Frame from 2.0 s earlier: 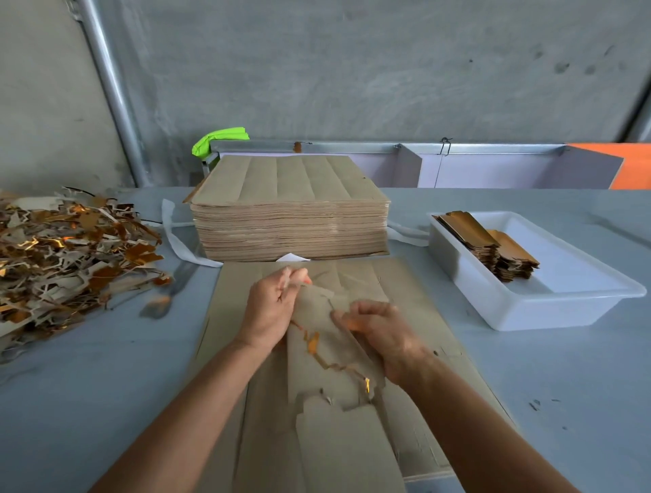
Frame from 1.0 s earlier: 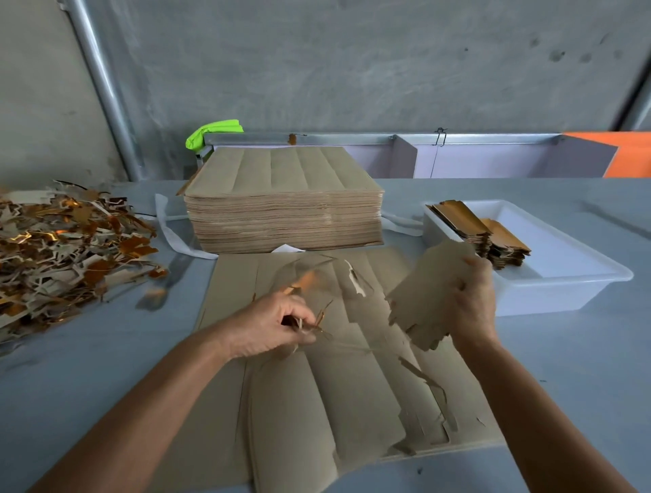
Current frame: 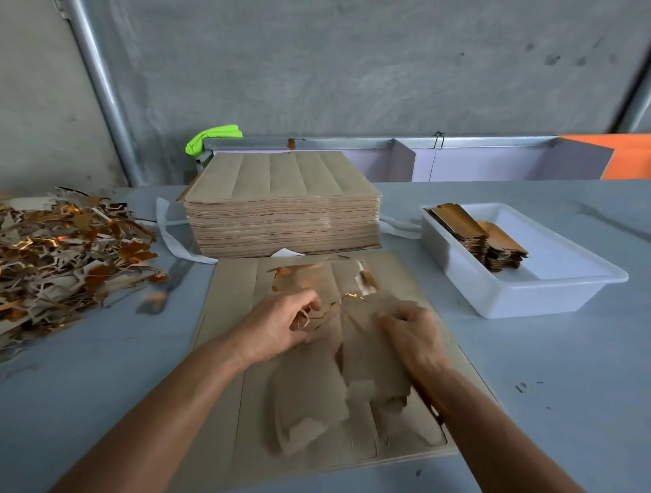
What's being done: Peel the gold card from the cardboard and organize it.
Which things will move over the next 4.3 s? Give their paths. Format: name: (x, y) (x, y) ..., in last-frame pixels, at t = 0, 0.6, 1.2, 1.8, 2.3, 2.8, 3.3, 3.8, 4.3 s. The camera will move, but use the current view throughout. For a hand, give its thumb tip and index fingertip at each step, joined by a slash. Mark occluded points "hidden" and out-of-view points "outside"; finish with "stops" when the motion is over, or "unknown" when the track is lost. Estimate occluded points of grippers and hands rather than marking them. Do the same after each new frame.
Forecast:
bunch of gold cards: (376, 346) (374, 331) (414, 325) (452, 308) (341, 356) (342, 374) (380, 363) (367, 382) (356, 380)
torn die-cut cardboard remnant: (310, 356) (312, 351) (313, 334) (282, 336) (271, 314) (294, 344) (265, 378) (258, 396) (285, 377)
left hand: (314, 337)/(320, 313) (343, 332)/(346, 298) (372, 362)/(361, 289) (309, 363)/(307, 366) (265, 300)/(277, 283) (304, 332)/(316, 324) (290, 332)/(260, 314) (263, 387)/(245, 371) (279, 320)/(281, 308)
right hand: (378, 312)/(375, 325) (365, 310)/(370, 327) (427, 297)/(422, 312) (475, 294)/(469, 285) (335, 319)/(325, 326) (334, 330)/(327, 337) (379, 331)/(371, 330) (364, 347)/(357, 346) (336, 327)/(337, 351)

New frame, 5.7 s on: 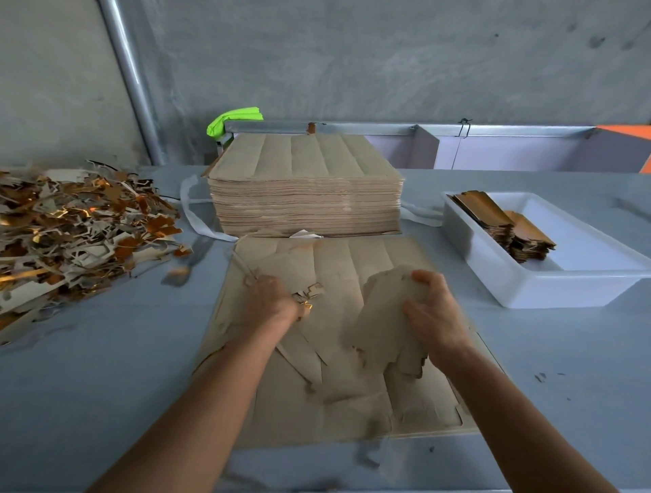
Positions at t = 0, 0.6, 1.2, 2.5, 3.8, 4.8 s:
bunch of gold cards: (392, 320) (380, 319) (358, 307) (371, 291) (401, 309) (356, 312)
torn die-cut cardboard remnant: (295, 305) (301, 288) (306, 274) (302, 292) (263, 184) (246, 315)
left hand: (308, 312)/(274, 293) (289, 297)/(292, 294) (323, 272)/(321, 263) (327, 281)/(325, 268) (263, 151)/(264, 166) (245, 325)/(256, 326)
right hand: (410, 301)/(411, 271) (384, 299)/(373, 285) (350, 255)/(349, 282) (380, 276)/(375, 277) (393, 280)/(383, 276) (359, 286)/(366, 289)

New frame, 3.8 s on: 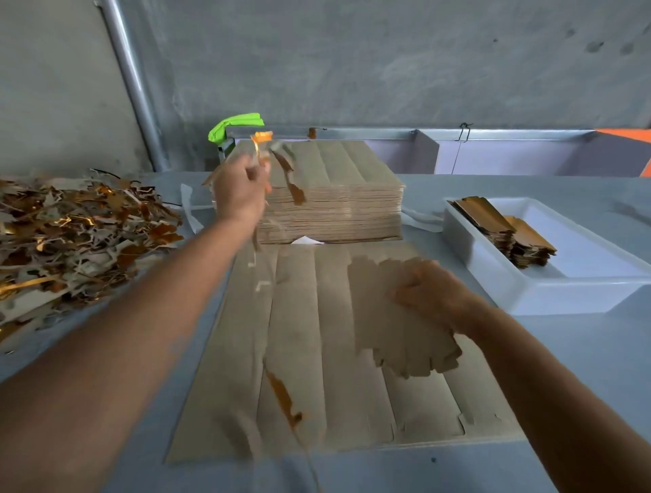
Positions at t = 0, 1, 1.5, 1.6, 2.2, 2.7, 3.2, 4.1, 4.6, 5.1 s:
bunch of gold cards: (402, 317) (357, 320) (332, 302) (329, 297) (328, 313) (345, 315) (344, 292) (348, 292) (339, 310) (337, 322)
torn die-cut cardboard remnant: (264, 193) (248, 322) (119, 192) (92, 225) hidden hidden hidden hidden hidden hidden
left hand: (264, 160)/(265, 175) (247, 333)/(258, 334) (115, 195)/(125, 186) (44, 174)/(69, 151) (91, 270)/(61, 242) (171, 225)/(151, 203) (328, 275)/(331, 290) (342, 311)/(332, 287) (327, 305)/(320, 293) (318, 278)/(300, 311)
right hand: (394, 288)/(384, 284) (360, 294)/(367, 297) (330, 281)/(343, 297) (327, 275)/(341, 292) (331, 287)/(334, 292) (348, 291)/(350, 291) (347, 276)/(349, 255) (348, 321)/(356, 303) (355, 303)/(346, 276) (361, 285)/(358, 296)

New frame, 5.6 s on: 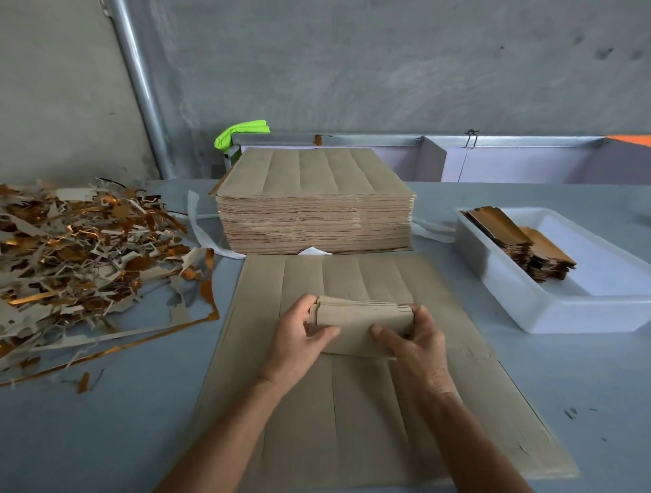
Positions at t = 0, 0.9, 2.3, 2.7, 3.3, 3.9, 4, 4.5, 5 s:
bunch of gold cards: (361, 327) (356, 327) (353, 333) (356, 336) (357, 324) (381, 305) (389, 304) (483, 264) (586, 229)
left hand: (343, 324)/(327, 316) (331, 328)/(324, 306) (316, 289)/(329, 306) (338, 303)/(330, 315) (336, 310)/(318, 290) (367, 311)/(365, 299) (376, 308)/(375, 296) (463, 267)/(467, 266) (557, 251)/(550, 233)
right hand: (371, 331)/(384, 315) (377, 335)/(375, 313) (398, 291)/(386, 330) (403, 298)/(376, 311) (385, 329)/(384, 318) (416, 311)/(407, 309) (424, 314)/(413, 311) (508, 289)/(508, 276) (607, 256)/(613, 244)

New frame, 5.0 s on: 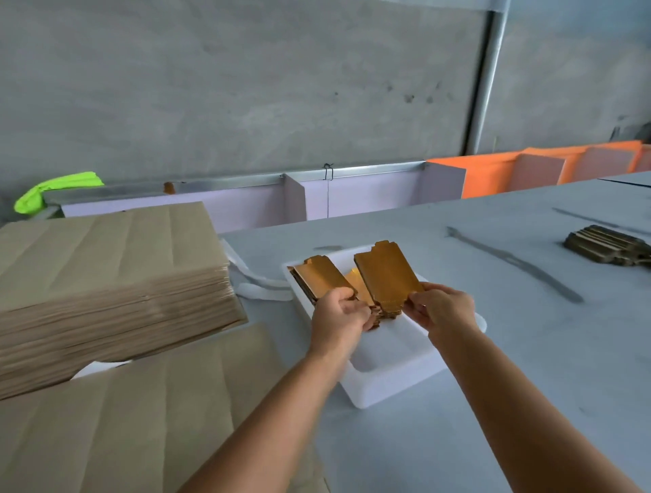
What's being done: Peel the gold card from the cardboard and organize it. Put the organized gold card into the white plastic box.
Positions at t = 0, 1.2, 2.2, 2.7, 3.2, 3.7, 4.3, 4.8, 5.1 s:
bunch of gold cards: (388, 276) (365, 277) (360, 280) (371, 287) stops
creased die-cut cardboard sheet: (153, 427) (153, 427) (153, 427) (153, 427) (153, 427) (153, 427) (185, 489) outside outside
left hand: (364, 309)/(356, 289) (367, 294)/(373, 284) (332, 313)/(326, 285) (329, 293)/(318, 284) outside/(195, 473) outside outside outside outside
right hand: (409, 301)/(413, 286) (394, 298)/(393, 288) (381, 298)/(375, 299) (379, 272)/(373, 273) (277, 445)/(276, 430) outside/(297, 472) (296, 449)/(275, 454) (269, 470)/(269, 472) (273, 465)/(272, 470)

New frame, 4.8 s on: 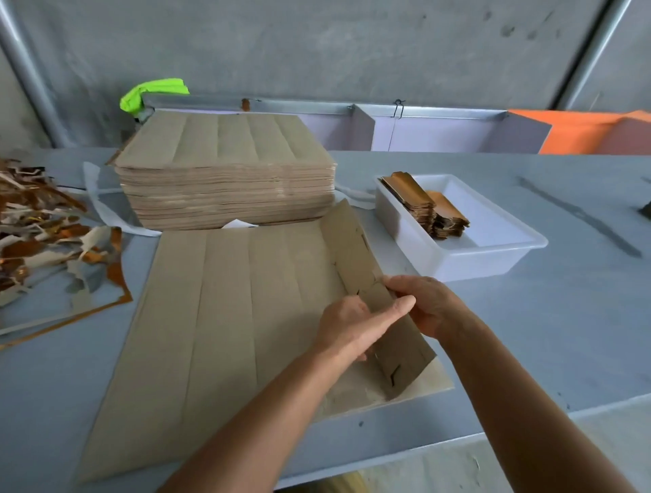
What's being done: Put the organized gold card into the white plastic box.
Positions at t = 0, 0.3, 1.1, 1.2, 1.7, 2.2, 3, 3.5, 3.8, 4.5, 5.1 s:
creased die-cut cardboard sheet: (270, 320) (270, 322) (268, 315) (270, 313) (256, 321) (271, 316) (246, 319) (242, 318) (243, 317) (250, 320) (252, 315)
single gold card: hidden hidden hidden hidden hidden hidden (309, 346) (315, 344) (323, 338) (339, 319) (372, 253)
left hand: (417, 294)/(379, 326) (398, 307)/(374, 318) (344, 310)/(346, 320) (339, 308)/(342, 316) (336, 265)/(337, 275) (385, 337)/(399, 321) (355, 256)/(313, 257) (296, 242)/(304, 261) (287, 224)/(298, 253) (273, 261)/(280, 271) (283, 257)/(295, 256)
right hand: (381, 285)/(376, 291) (382, 285)/(378, 290) (380, 263)/(371, 262) (368, 284)/(357, 282) (361, 273)/(347, 273) (391, 272)/(370, 293) (321, 325)/(328, 311) (307, 317)/(309, 313) (330, 299)/(326, 303) (361, 302)/(356, 309) (385, 251)/(366, 240)

